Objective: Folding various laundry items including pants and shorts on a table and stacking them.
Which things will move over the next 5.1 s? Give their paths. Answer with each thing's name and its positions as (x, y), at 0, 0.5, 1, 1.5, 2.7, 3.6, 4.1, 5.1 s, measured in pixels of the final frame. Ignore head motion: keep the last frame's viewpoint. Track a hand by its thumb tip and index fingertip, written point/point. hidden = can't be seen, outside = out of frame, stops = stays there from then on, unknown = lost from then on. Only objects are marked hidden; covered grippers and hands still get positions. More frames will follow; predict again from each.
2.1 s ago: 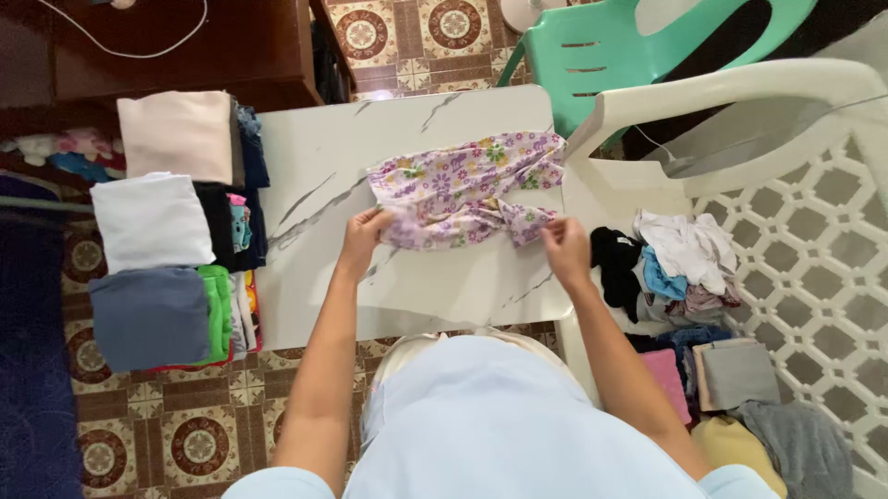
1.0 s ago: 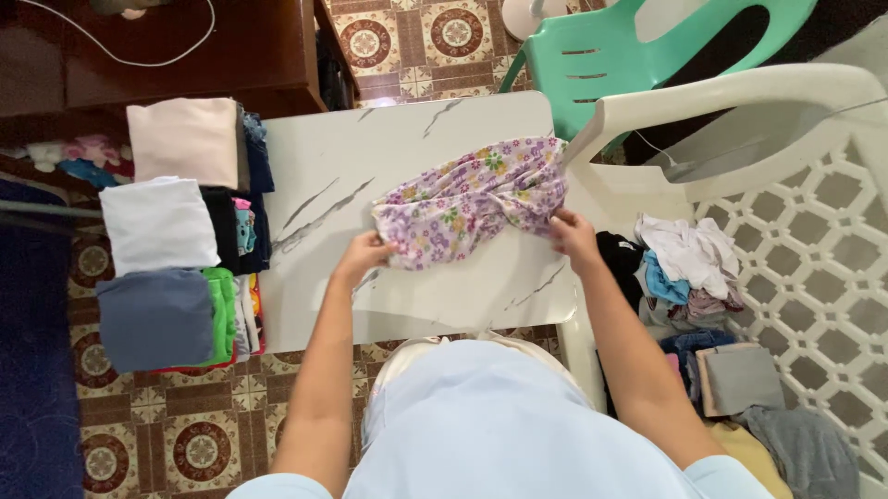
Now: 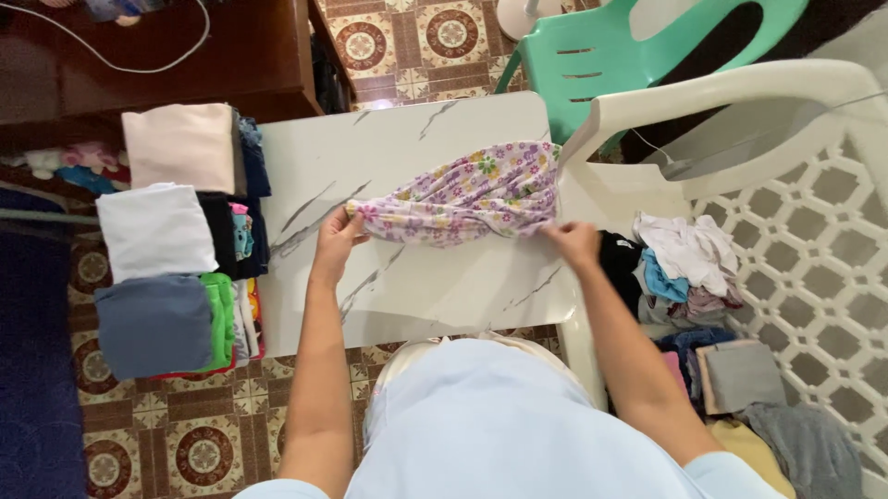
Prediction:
purple floral pants: (469, 202) (467, 200) (469, 197) (455, 233) (450, 247) (447, 243) (446, 246) (441, 240)
left hand: (361, 212)/(368, 212) (335, 190)/(347, 200) (340, 219)/(339, 227) (365, 288)/(360, 294) (364, 310)/(360, 306) (357, 201)/(360, 204) (345, 204)/(349, 208) (346, 203)/(351, 200)
right hand: (545, 229)/(559, 233) (617, 170)/(618, 161) (617, 200)/(611, 206) (563, 291)/(577, 285) (579, 312)/(588, 321) (536, 187)/(550, 196) (547, 187)/(548, 180) (550, 109)/(548, 112)

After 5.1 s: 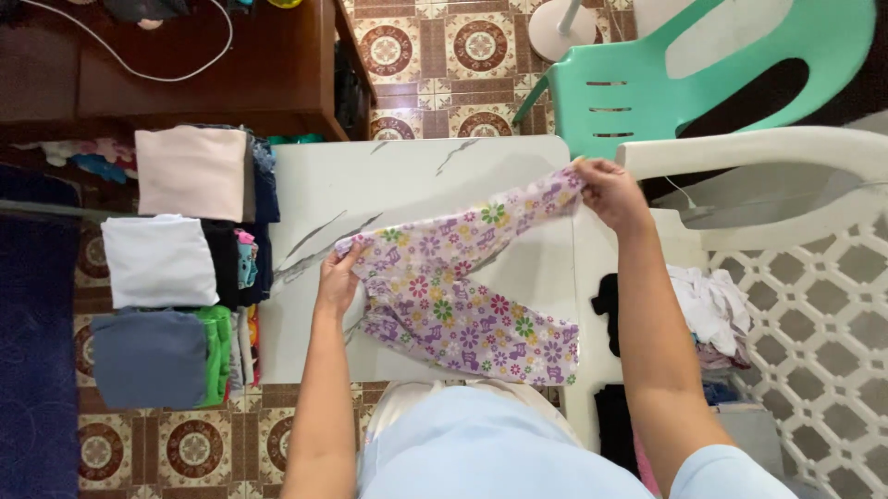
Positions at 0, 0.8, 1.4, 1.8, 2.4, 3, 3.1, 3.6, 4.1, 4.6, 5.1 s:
purple floral pants: (451, 281) (452, 276) (448, 275) (441, 270) (441, 270) (448, 277) (449, 276) (448, 277) (461, 271) (455, 245) (450, 247)
left hand: (356, 245)/(361, 241) (351, 238)/(356, 235) (357, 237)/(355, 232) (361, 252)/(335, 253) (363, 337)/(344, 308) (365, 356)/(364, 345) (366, 355)/(366, 346) (361, 352)/(361, 342) (357, 339)/(357, 338) (352, 269)/(349, 275) (345, 264)/(333, 265)
right hand: (580, 169)/(577, 171) (587, 173)/(583, 173) (546, 148)/(553, 137) (502, 178)/(502, 163) (544, 385)/(551, 378) (544, 422)/(553, 403) (551, 412)/(553, 396) (586, 375)/(580, 365) (601, 262)/(593, 260) (525, 155)/(525, 154) (508, 158)/(515, 145)

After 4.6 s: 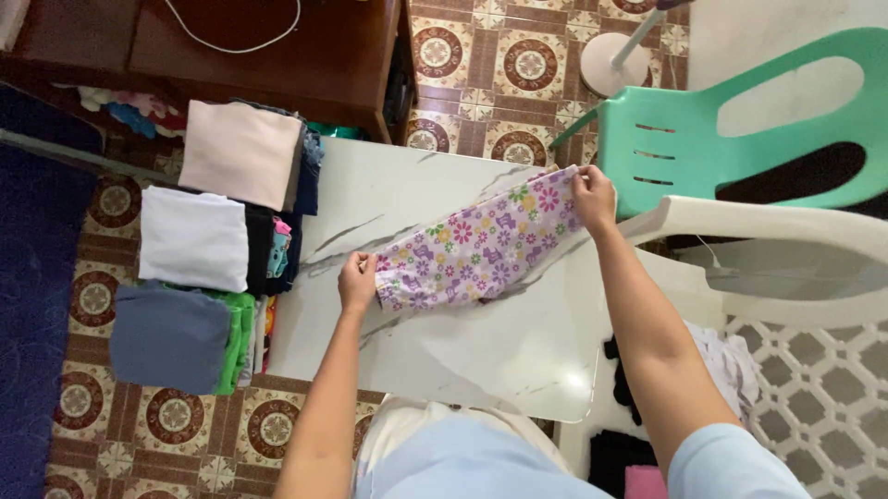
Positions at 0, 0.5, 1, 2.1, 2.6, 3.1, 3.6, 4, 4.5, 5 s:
purple floral pants: (475, 245) (471, 248) (465, 248) (482, 296) (457, 297) (447, 292) (480, 302) (456, 299) (445, 300) (454, 290)
left hand: (374, 256)/(369, 261) (371, 251)/(359, 250) (447, 281)/(424, 249) (502, 361)/(509, 324) (495, 328)/(515, 317) (419, 296)/(420, 279) (565, 359)/(582, 324) (501, 323)/(509, 307) (469, 314)/(472, 284) (479, 333)/(481, 310)
right hand: (574, 174)/(573, 173) (556, 174)/(566, 162) (550, 221)/(570, 226) (580, 353)/(582, 329) (516, 335)/(535, 314) (445, 333)/(448, 306) (575, 337)/(560, 329) (556, 331)/(552, 318) (512, 325)/(513, 302) (513, 319)/(532, 315)

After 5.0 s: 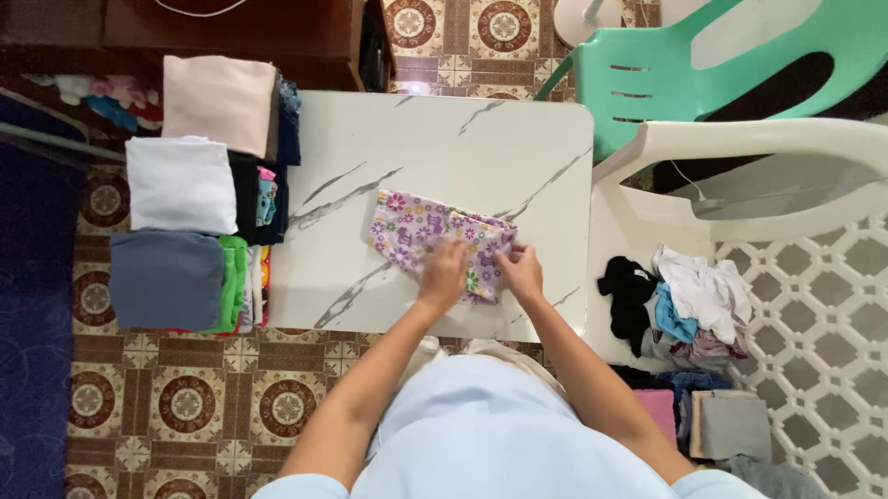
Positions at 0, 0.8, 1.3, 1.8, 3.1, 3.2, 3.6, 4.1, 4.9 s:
purple floral pants: (441, 244) (432, 245) (425, 246) (436, 278) (240, 103) (244, 113) (230, 109) (216, 74) (216, 74)
left hand: (465, 264)/(465, 242) (429, 277)/(429, 267) (413, 271)/(400, 279) (419, 289)/(418, 284) (188, 99)/(192, 93) (198, 114)/(200, 109) (176, 100)/(158, 85) (362, 67)/(357, 47) (635, 286)/(636, 282)
right hand: (497, 250)/(515, 247) (444, 216)/(441, 237) (456, 232)/(469, 214) (467, 269)/(482, 267) (254, 100)/(263, 73) (262, 109)/(279, 88) (260, 103)/(283, 106) (427, 166)/(430, 164) (662, 311)/(659, 312)

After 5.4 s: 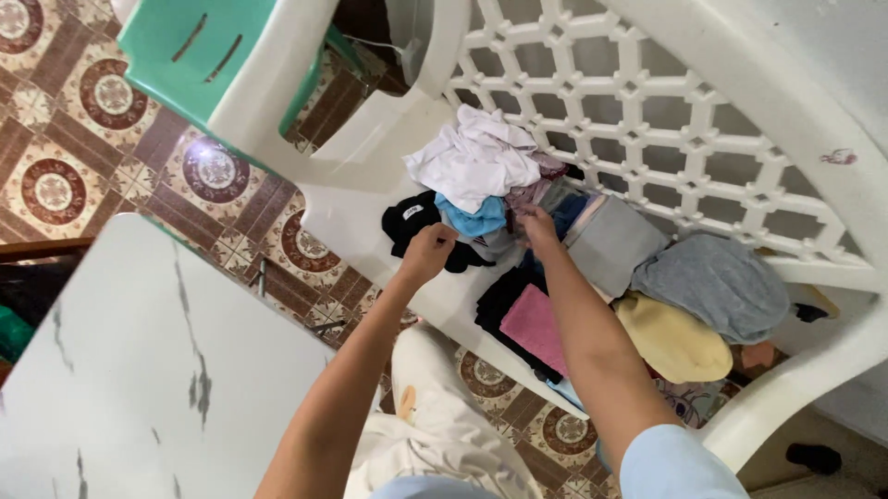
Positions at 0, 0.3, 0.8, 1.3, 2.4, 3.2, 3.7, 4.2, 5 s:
maroon patterned shorts: (536, 186) (546, 191) (536, 323) outside outside outside outside outside outside
left hand: (452, 241)/(454, 235) (444, 248)/(445, 244) (450, 273)/(450, 256) (345, 404)/(336, 355) outside (218, 416)/(187, 437) (210, 428)/(214, 420) (247, 418)/(255, 411) outside/(166, 493)
right hand: (517, 217)/(521, 207) (536, 210)/(533, 195) (571, 262)/(576, 246) outside outside (236, 481)/(222, 468) (222, 470)/(210, 470) (257, 456)/(261, 430) outside

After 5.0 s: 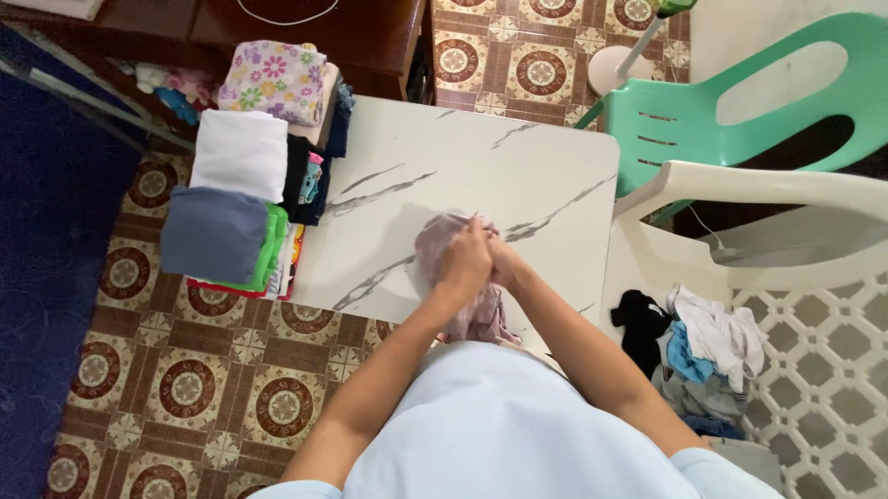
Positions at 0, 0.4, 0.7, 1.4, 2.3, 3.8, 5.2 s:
maroon patterned shorts: (461, 270) (497, 248) (497, 261) (511, 253) (516, 231) (515, 275) (534, 260)
left hand: (480, 236)/(475, 226) (563, 313)/(554, 313) (486, 209)/(477, 220) (483, 216)/(468, 244) (443, 234)/(448, 240) (545, 285)/(554, 291) (520, 243)/(513, 229)
right hand: (467, 232)/(457, 237) (466, 183)/(444, 176) (463, 222)/(448, 211) (527, 228)/(525, 214) (585, 228)/(541, 219) (432, 230)/(404, 221) (570, 219)/(576, 202)

